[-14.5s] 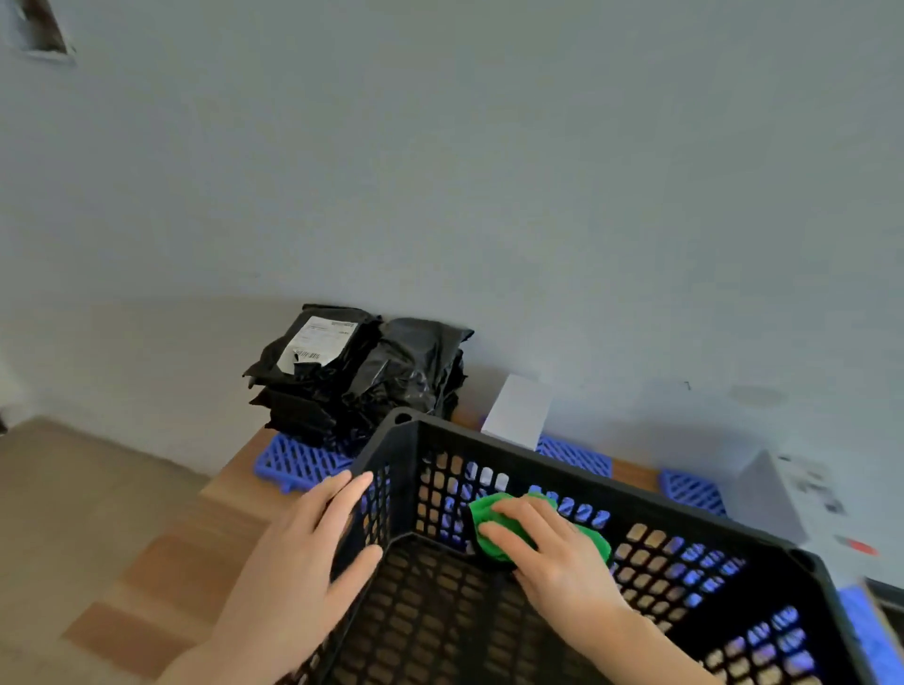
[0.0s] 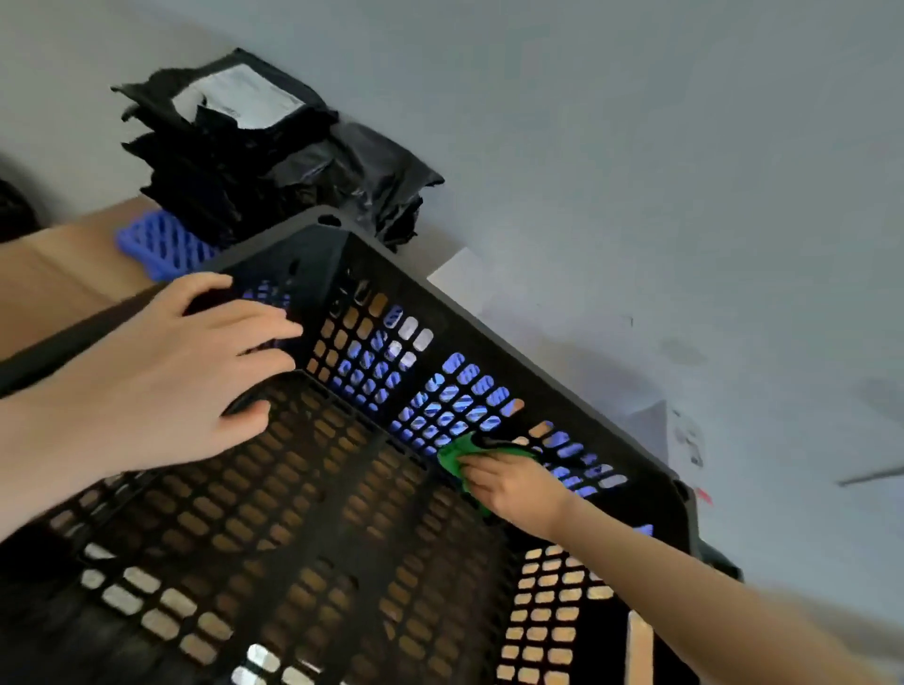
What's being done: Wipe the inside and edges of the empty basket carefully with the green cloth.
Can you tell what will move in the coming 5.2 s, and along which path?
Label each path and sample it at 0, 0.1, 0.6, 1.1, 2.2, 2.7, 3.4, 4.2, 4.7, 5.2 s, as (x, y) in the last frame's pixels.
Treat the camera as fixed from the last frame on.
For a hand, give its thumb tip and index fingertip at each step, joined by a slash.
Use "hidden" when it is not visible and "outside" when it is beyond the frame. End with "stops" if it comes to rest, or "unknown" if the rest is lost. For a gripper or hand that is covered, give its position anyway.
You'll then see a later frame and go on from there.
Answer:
green cleaning cloth: (477, 456) (466, 469) (505, 493) (522, 471) (476, 492) (524, 458) (487, 497) (585, 459) (601, 463) (586, 502)
left hand: (252, 409)/(263, 380) (268, 408)/(274, 378) (426, 364)/(456, 359) (449, 360)/(503, 362) (528, 413)/(574, 438) (535, 411)/(584, 432) (537, 409)/(601, 429) (529, 410)/(587, 428) (528, 411)/(583, 427) (527, 412)/(579, 429)
right hand: (475, 502)/(478, 501) (473, 529)/(477, 524) (480, 531)/(477, 513) (526, 494)/(552, 466) (477, 474)/(486, 496) (512, 432)/(531, 458) (488, 481)/(495, 503) (571, 433)/(593, 453) (586, 438)/(607, 459) (576, 471)/(598, 488)

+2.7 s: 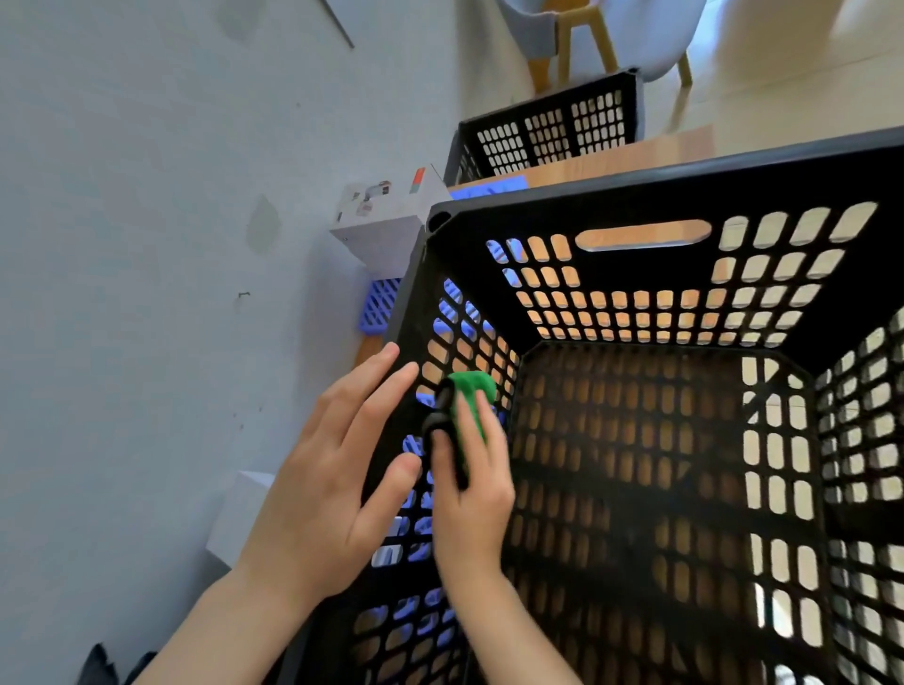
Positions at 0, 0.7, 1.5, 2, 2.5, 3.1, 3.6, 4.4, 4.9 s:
green cleaning cloth: (465, 403) (513, 410) (443, 341) (440, 322) (485, 316) (475, 291) (517, 342) (477, 229) (819, 175)
left hand: (414, 445)/(415, 364) (411, 448)/(407, 352) (415, 451)/(408, 362) (417, 451)/(408, 365) (419, 454)/(413, 369) (417, 452)/(412, 371) (421, 456)/(412, 368) (467, 460)/(422, 383) (456, 450)/(418, 357)
right hand: (440, 431)/(459, 392) (497, 418)/(513, 397) (419, 371)/(430, 331) (418, 350)/(432, 313) (455, 336)/(463, 305) (466, 317)/(491, 274) (508, 367)/(519, 336) (499, 272)/(469, 271) outside/(815, 243)

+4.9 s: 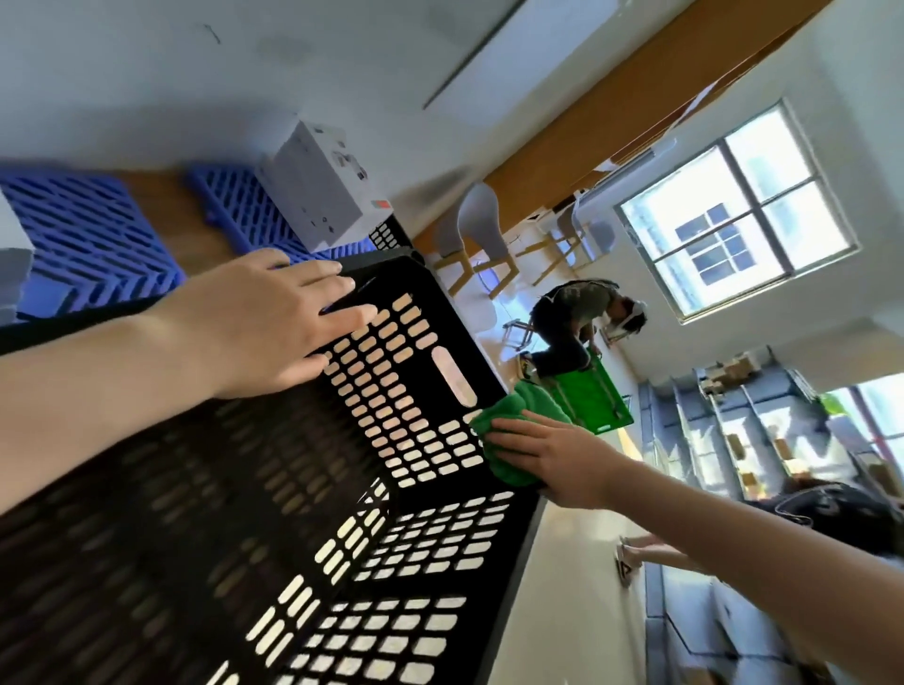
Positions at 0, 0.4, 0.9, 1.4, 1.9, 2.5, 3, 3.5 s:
green cleaning cloth: (517, 427) (419, 299) (473, 383) (502, 417) (442, 333) (431, 393) (442, 415) (436, 341)
left hand: (343, 359)/(386, 301) (342, 349)/(393, 290) (346, 360)/(405, 301) (343, 353)/(399, 302) (342, 349)/(398, 293) stops
right hand: (533, 479)/(493, 447) (435, 320)/(402, 292) (504, 398)/(463, 387) (526, 450)/(488, 440) (469, 356)/(430, 338) (441, 435)/(416, 422) (467, 448)/(434, 437) (441, 377)/(408, 359)

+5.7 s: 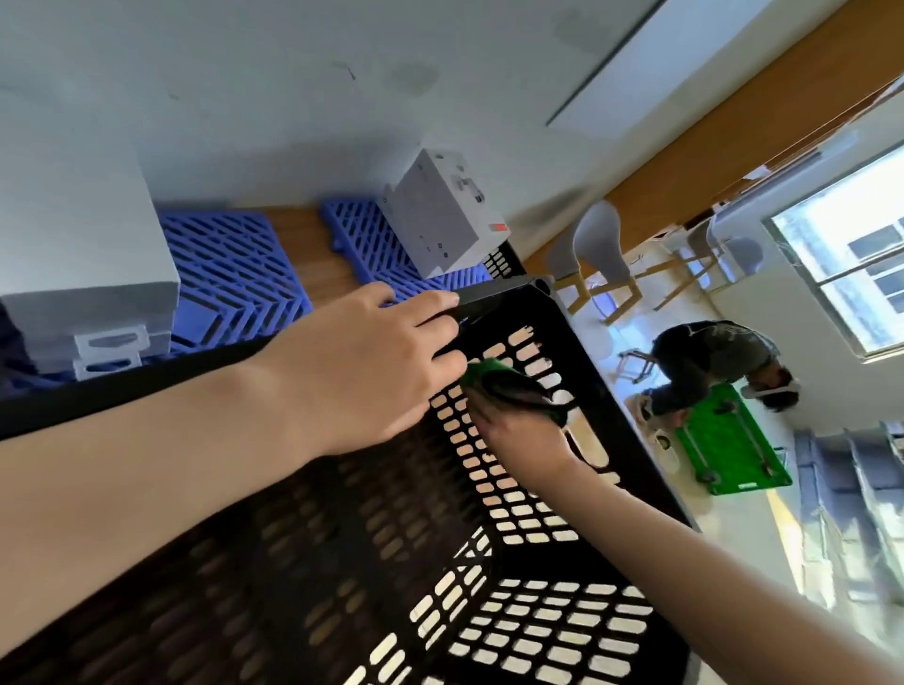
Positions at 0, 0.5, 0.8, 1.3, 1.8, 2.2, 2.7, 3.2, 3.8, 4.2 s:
green cleaning cloth: (504, 387) (562, 370) (486, 402) (587, 377) (452, 471) (436, 497) (499, 552) (440, 517) (479, 473) (475, 477)
left hand: (437, 396)/(454, 352) (443, 388)/(455, 349) (441, 391)/(457, 347) (442, 392)/(446, 361) (442, 395)/(458, 351) (516, 405)/(536, 363) (488, 508)/(504, 492) (507, 444)/(537, 397) (444, 460)/(527, 366) (461, 441)/(486, 405)
right hand: (494, 427)/(475, 423) (582, 415)/(541, 383) (463, 434)/(450, 442) (595, 420)/(555, 391) (454, 517)/(429, 504) (513, 508)/(482, 456) (585, 540)/(619, 467) (560, 516)/(568, 486) (480, 523)/(565, 422) (500, 511)/(532, 496)

